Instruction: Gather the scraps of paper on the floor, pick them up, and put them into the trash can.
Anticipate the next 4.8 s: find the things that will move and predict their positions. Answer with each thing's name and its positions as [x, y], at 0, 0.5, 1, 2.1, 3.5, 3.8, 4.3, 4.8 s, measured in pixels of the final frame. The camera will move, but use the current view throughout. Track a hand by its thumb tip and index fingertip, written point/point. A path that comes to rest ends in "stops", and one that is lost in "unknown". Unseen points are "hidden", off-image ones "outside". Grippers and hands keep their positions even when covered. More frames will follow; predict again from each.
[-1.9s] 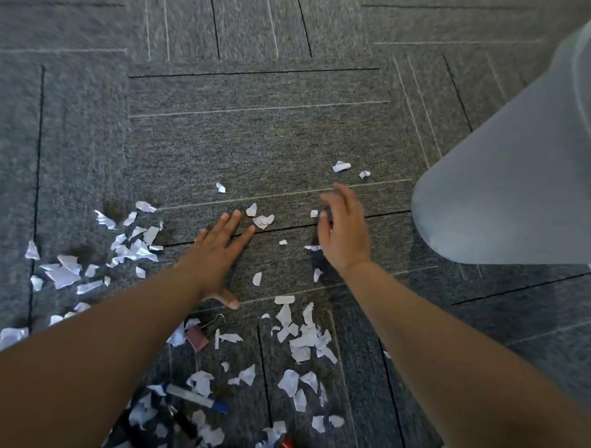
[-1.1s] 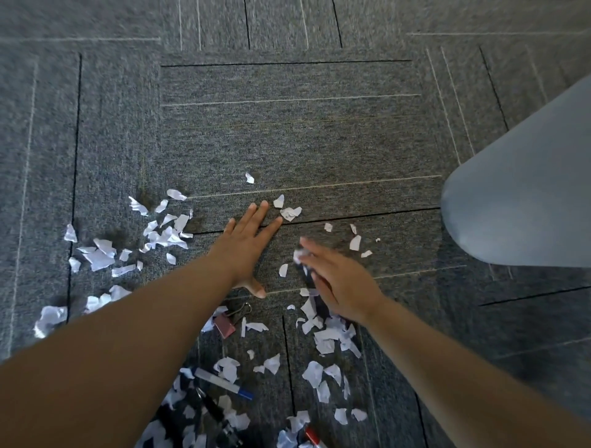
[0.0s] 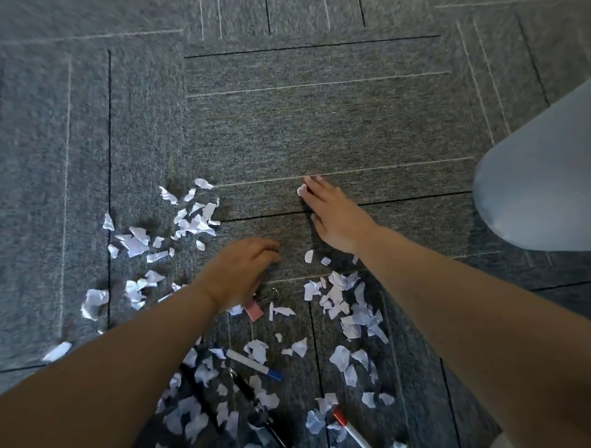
handful of white paper scraps: hidden hidden hidden [194, 343] [220, 306] [248, 280] outside outside
handful of white paper scraps: [348, 305] [348, 305] [348, 305] [348, 305] [305, 292] [335, 278] hidden hidden
left hand: [260, 282]/[273, 258] [229, 211]/[214, 173] [209, 250]/[210, 221] [207, 385]/[171, 335] [233, 303]/[237, 283] [253, 276]/[250, 259] outside outside
right hand: [312, 209]/[301, 179] [294, 244]/[290, 237] [260, 257]/[263, 259] [360, 371]/[402, 337] [293, 294]/[298, 289] [326, 280]/[333, 283] unknown

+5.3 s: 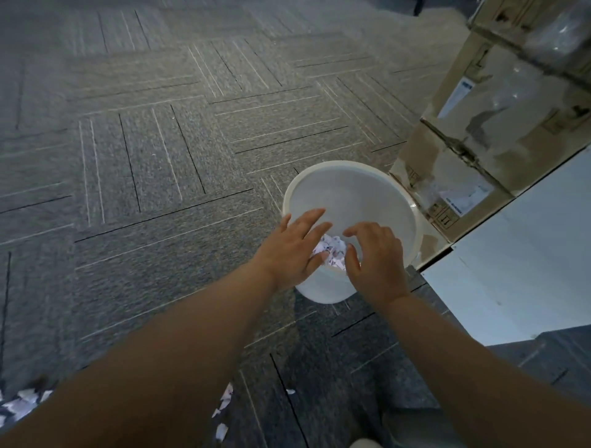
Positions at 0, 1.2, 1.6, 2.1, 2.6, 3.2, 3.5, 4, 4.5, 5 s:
left hand: [327, 250]/[326, 219] outside/[140, 436] outside/[181, 413] [158, 446]/[144, 418] [132, 445]/[125, 400] [95, 428]/[88, 394] [82, 409]/[71, 376] outside outside outside
right hand: [348, 242]/[346, 235] [167, 437]/[179, 394] [264, 387]/[287, 360] [206, 414]/[219, 373] [210, 354]/[225, 323] [149, 366]/[149, 335] [123, 432]/[117, 410] [90, 426]/[85, 406] [28, 426]/[5, 405] outside

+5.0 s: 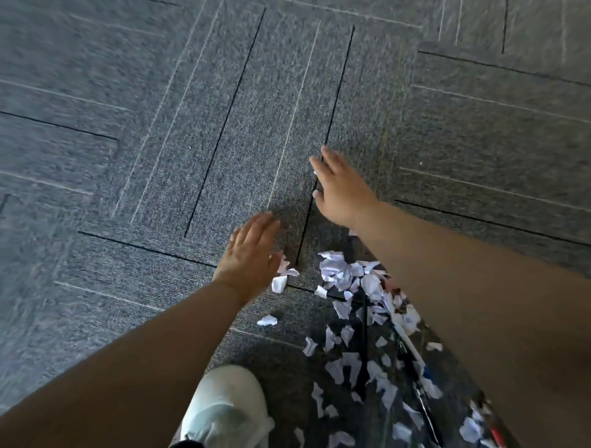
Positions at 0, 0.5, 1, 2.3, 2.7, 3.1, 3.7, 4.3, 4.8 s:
handful of white paper scraps: [340, 272] [335, 292] hidden [354, 296] [361, 282] outside outside outside hidden
handful of white paper scraps: hidden hidden hidden [396, 311] [435, 316] outside outside outside hidden
left hand: [280, 247]/[276, 213] [292, 287]/[280, 245] [307, 308]/[299, 256] [345, 303]/[353, 290] [376, 273]/[360, 268] outside unknown
right hand: [315, 187]/[314, 152] [336, 271]/[327, 261] [332, 301]/[318, 277] [386, 323]/[387, 291] [446, 331]/[438, 312] outside outside outside outside

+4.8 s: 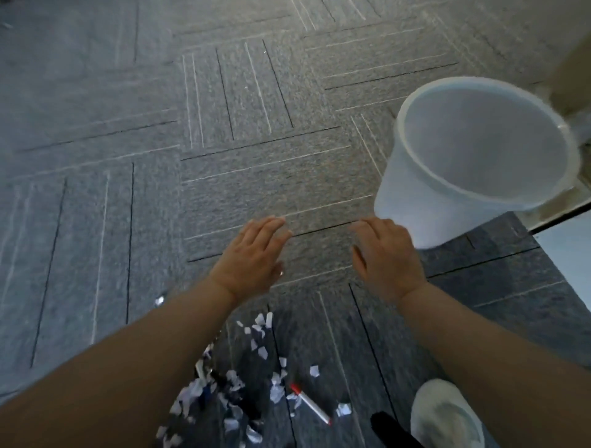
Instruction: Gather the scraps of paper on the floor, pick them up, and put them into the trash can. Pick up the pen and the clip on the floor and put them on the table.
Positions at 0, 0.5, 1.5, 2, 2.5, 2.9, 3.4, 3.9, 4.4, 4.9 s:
black click pen: hidden [248, 410] [291, 345] [316, 311] stops
white marker with red cap: [311, 404] [305, 401] [334, 334] [348, 319] stops
left hand: [281, 264]/[283, 236] outside/[232, 411] [278, 362]/[302, 342] [290, 380]/[295, 346] [263, 416]/[258, 371] outside/[250, 399] outside/[242, 419] outside/[219, 421] outside/[196, 425] outside/[174, 422]
right hand: [356, 246]/[354, 231] [306, 409]/[301, 385] [351, 364]/[348, 336] [345, 381]/[335, 356] [308, 387]/[306, 352] outside/[285, 388] outside/[278, 401] outside/[284, 397] outside/[252, 412] outside/[272, 382]

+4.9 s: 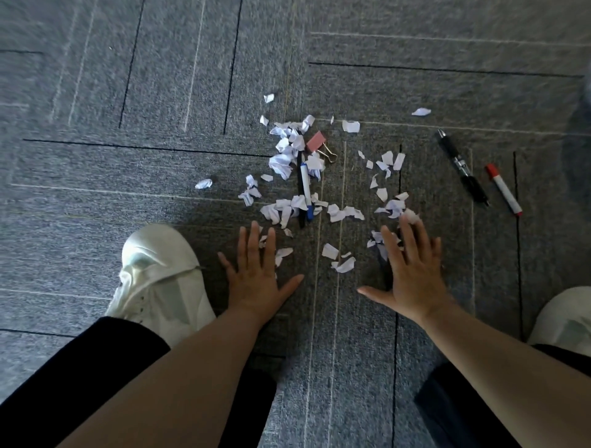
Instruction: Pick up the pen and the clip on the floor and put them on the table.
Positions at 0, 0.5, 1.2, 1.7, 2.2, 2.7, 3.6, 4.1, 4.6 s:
handful of white paper scraps: [281, 211] [281, 211] [294, 218] [319, 175] outside outside hidden hidden hidden
handful of white paper scraps: [392, 212] [392, 212] [373, 213] [386, 202] outside outside hidden hidden hidden
handful of white paper scraps: hidden hidden hidden [398, 249] [398, 249] [398, 249] [398, 249] [398, 249] [371, 226]
left hand: [303, 273]/[271, 226] [316, 253]/[297, 201] [304, 226]/[288, 220] [333, 166]/[319, 167] outside outside outside [350, 263]/[345, 223] [342, 239]/[338, 223]
right hand: [355, 282]/[382, 228] [340, 265]/[373, 204] [338, 239]/[337, 186] [380, 204]/[386, 196] outside outside outside [395, 262]/[428, 216] [359, 234]/[369, 206]

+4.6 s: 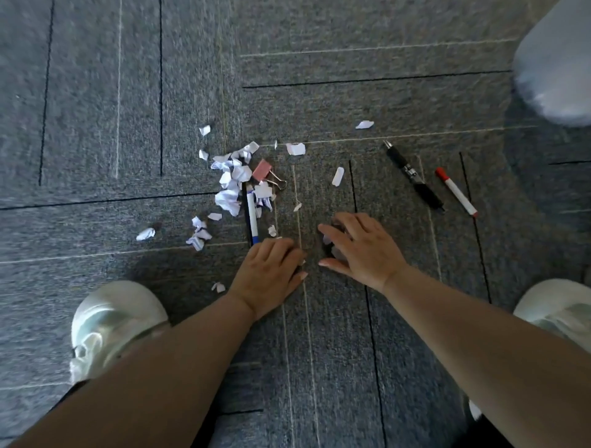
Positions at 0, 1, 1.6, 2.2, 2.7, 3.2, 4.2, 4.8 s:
pink binder clip: [262, 170] [262, 170] [262, 170] [262, 170] [262, 170] [262, 170] [277, 183] [302, 180]
handful of white paper scraps: [286, 260] [429, 28] outside hidden hidden hidden hidden hidden
handful of white paper scraps: [334, 248] [504, 51] outside hidden hidden hidden hidden hidden
left hand: [304, 269]/[299, 252] [453, 11]/[401, 39] outside outside [301, 122]/[286, 102] [239, 170]/[227, 138] [232, 193]/[232, 170] [254, 196]/[236, 196]
right hand: [322, 260]/[328, 228] [511, 5]/[519, 42] outside outside [400, 112]/[393, 81] [294, 167]/[298, 139] [271, 174]/[273, 173] [298, 184]/[295, 171]

